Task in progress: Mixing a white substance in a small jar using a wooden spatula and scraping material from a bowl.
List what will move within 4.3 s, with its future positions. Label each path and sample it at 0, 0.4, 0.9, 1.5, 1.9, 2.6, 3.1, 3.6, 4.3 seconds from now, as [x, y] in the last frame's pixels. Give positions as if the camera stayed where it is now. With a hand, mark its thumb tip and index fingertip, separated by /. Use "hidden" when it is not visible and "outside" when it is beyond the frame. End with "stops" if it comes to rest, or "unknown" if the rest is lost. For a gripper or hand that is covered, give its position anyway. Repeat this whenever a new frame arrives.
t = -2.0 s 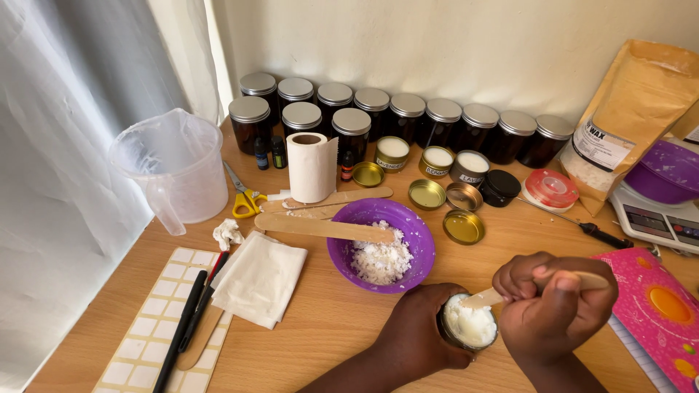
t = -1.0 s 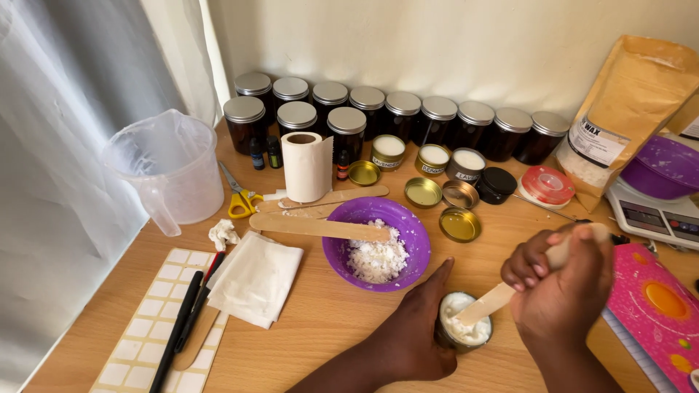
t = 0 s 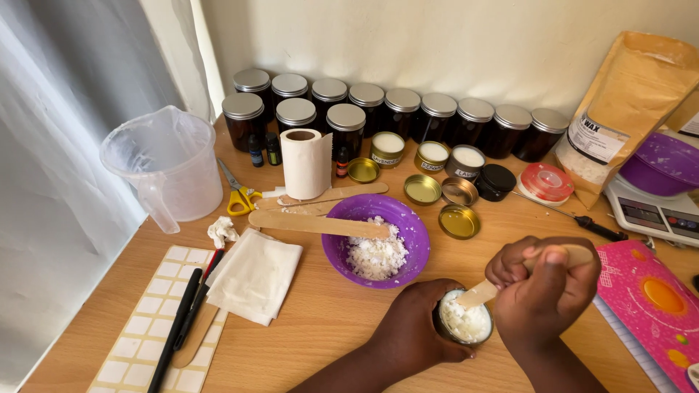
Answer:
pale wooden spatula: [522, 273] [517, 262] [540, 303] [519, 269] [528, 282] [513, 297] [523, 283] [561, 287] [532, 298]
left hand: [472, 359]/[467, 308] [466, 355]/[463, 285] [471, 357]/[463, 298] [471, 358]/[469, 308] [458, 362]/[447, 260] [466, 359]/[461, 303] [452, 352]/[445, 261] [465, 353]/[459, 293] [466, 362]/[462, 302]
right hand: [553, 247]/[543, 257] [560, 216]/[537, 234] [579, 299]/[565, 298] [557, 232]/[539, 246] [575, 252]/[548, 268] [539, 290]/[525, 290] [572, 255]/[545, 267] [633, 269]/[599, 275] [570, 292]/[555, 292]

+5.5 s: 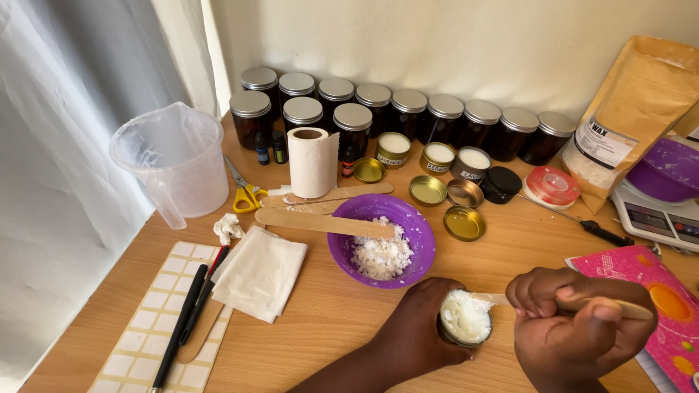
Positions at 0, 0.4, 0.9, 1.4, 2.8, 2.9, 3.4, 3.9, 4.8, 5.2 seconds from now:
pale wooden spatula: [557, 302] [561, 294] [520, 283] [503, 262] [561, 287] [558, 288] [558, 284] [559, 288] [512, 270] [561, 289]
left hand: [471, 357]/[464, 294] [473, 359]/[467, 299] [472, 363]/[469, 312] [472, 363]/[472, 297] [480, 362]/[461, 293] [478, 361]/[462, 291] [478, 364]/[464, 299] [478, 363]/[465, 299] [468, 357]/[463, 279] [471, 351]/[453, 290]
right hand: [604, 297]/[577, 298] [617, 276]/[595, 282] [553, 265]/[542, 270] [529, 212]/[512, 232] [605, 265]/[599, 275] [603, 265]/[592, 276] [599, 260]/[590, 264] [605, 267]/[593, 276] [534, 238]/[520, 253] [603, 267]/[584, 275]

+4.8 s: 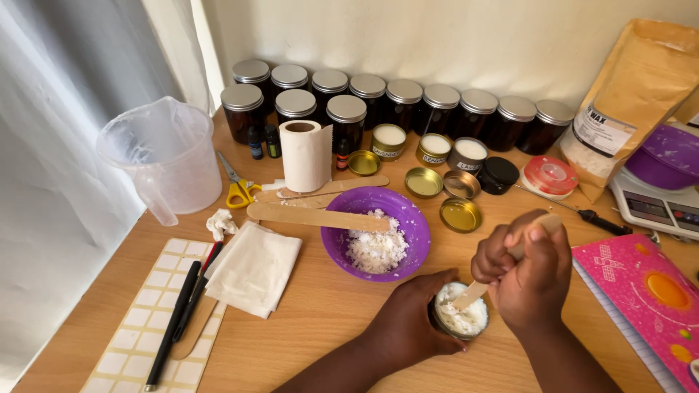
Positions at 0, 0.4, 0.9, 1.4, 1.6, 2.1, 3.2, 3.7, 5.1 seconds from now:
small metal tin of white wax: [460, 311] [457, 309] [459, 312] [459, 312] [459, 313] [462, 315] [484, 328] [390, 195] [382, 202]
pale wooden spatula: [505, 263] [554, 281] [523, 276] [501, 246] [501, 247] [537, 270] [568, 275] [494, 216] [476, 234]
left hand: [463, 351]/[457, 273] [466, 345]/[447, 284] [461, 348]/[460, 294] [461, 349]/[460, 289] [463, 350]/[466, 296] [470, 370]/[453, 269] [493, 361]/[474, 285] [369, 208]/[405, 165] [382, 226]/[406, 204]
right hand: [526, 230]/[513, 246] [595, 258]/[577, 267] [550, 258]/[536, 264] [523, 209]/[509, 224] [517, 206]/[509, 223] [563, 242]/[543, 255] [608, 242]/[587, 273] [488, 200]/[463, 201] [456, 217]/[448, 219]

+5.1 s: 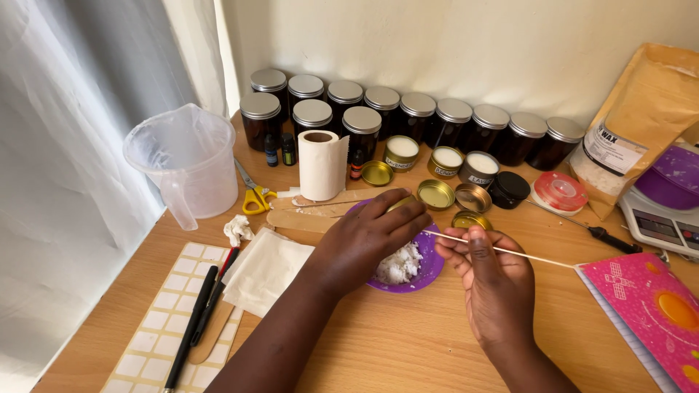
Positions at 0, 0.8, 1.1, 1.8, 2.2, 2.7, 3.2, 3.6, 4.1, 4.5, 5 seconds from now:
small metal tin of white wax: [404, 214] [399, 207] [392, 210] [410, 226] [405, 220] [393, 210] [468, 273] [473, 331] [480, 339] stops
pale wooden spatula: [497, 249] [470, 283] [502, 261] [512, 261] [428, 311] [497, 250] [521, 241] [500, 243] [462, 271] [412, 294] [442, 274]
wide wooden craft stick: [325, 225] [325, 225] [325, 225] [325, 225] [325, 225] [325, 225] [325, 225] [325, 225] [344, 225] [344, 227] [320, 220]
left hand: [404, 237]/[428, 217] [391, 228]/[421, 202] [378, 222]/[416, 197] [406, 229]/[433, 209] [382, 226]/[415, 200] [361, 218]/[406, 187] [460, 313]/[460, 239] [468, 363]/[458, 305] [318, 216]/[298, 223] [324, 210]/[332, 226] [297, 207]/[305, 216]
right hand: [477, 232]/[468, 232] [435, 262]/[439, 264] [482, 243]/[470, 241] [488, 240]/[473, 243] [398, 302]/[400, 288] [481, 238]/[469, 244] [507, 227]/[491, 230] [487, 236]/[483, 239] [445, 270]/[440, 261] [404, 294]/[390, 279] [429, 279]/[425, 268]

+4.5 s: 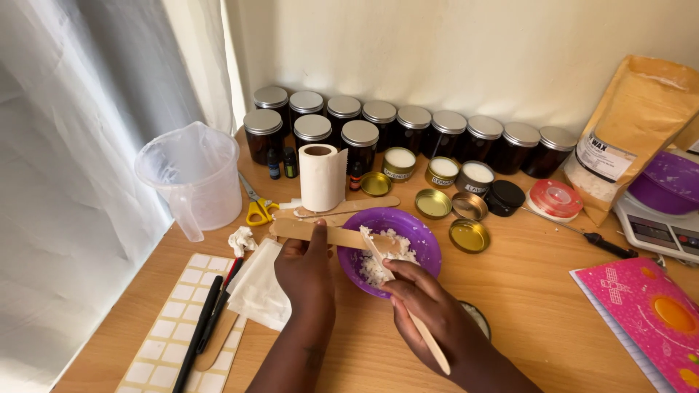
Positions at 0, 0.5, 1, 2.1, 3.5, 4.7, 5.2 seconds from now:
pale wooden spatula: [404, 299] [433, 279] [473, 264] [471, 259] [499, 260] [534, 274] [517, 281]
wide wooden craft stick: [336, 236] [314, 230] [361, 244] [353, 233] [333, 234] [343, 236] [343, 236]
left hand: [321, 220]/[328, 235] [294, 217]/[302, 226] [348, 226]/[360, 233] [349, 223]/[350, 224] [316, 220]/[322, 219] [464, 337]/[428, 339] [480, 363]/[461, 308]
right hand: [397, 299]/[383, 285] [422, 285]/[417, 274] [460, 245]/[451, 252] [463, 251]/[458, 248] [500, 241]/[484, 253] [562, 246]/[514, 253] [537, 252]/[506, 252]

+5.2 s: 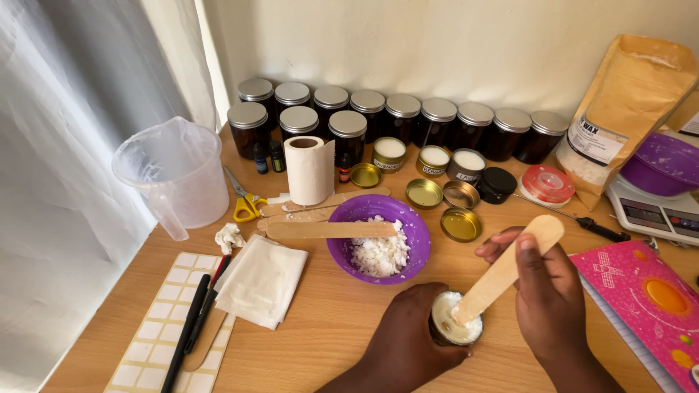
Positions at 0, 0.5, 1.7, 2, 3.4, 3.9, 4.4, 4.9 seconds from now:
pale wooden spatula: [507, 271] [502, 261] [497, 263] [497, 266] [512, 279] [556, 295] [537, 297] [521, 278]
left hand: [472, 355]/[452, 299] [472, 345]/[441, 290] [493, 346]/[493, 344] [379, 252]/[375, 236] [476, 344]/[439, 280] [470, 351]/[459, 284] [472, 356]/[464, 311] [471, 356]/[466, 310]
right hand: [527, 240]/[496, 241] [526, 236]/[495, 234] [507, 242]/[485, 248] [501, 247]/[481, 251] [586, 247]/[523, 233] [634, 253]/[612, 292] [593, 297]/[569, 289] [578, 259]/[551, 259]

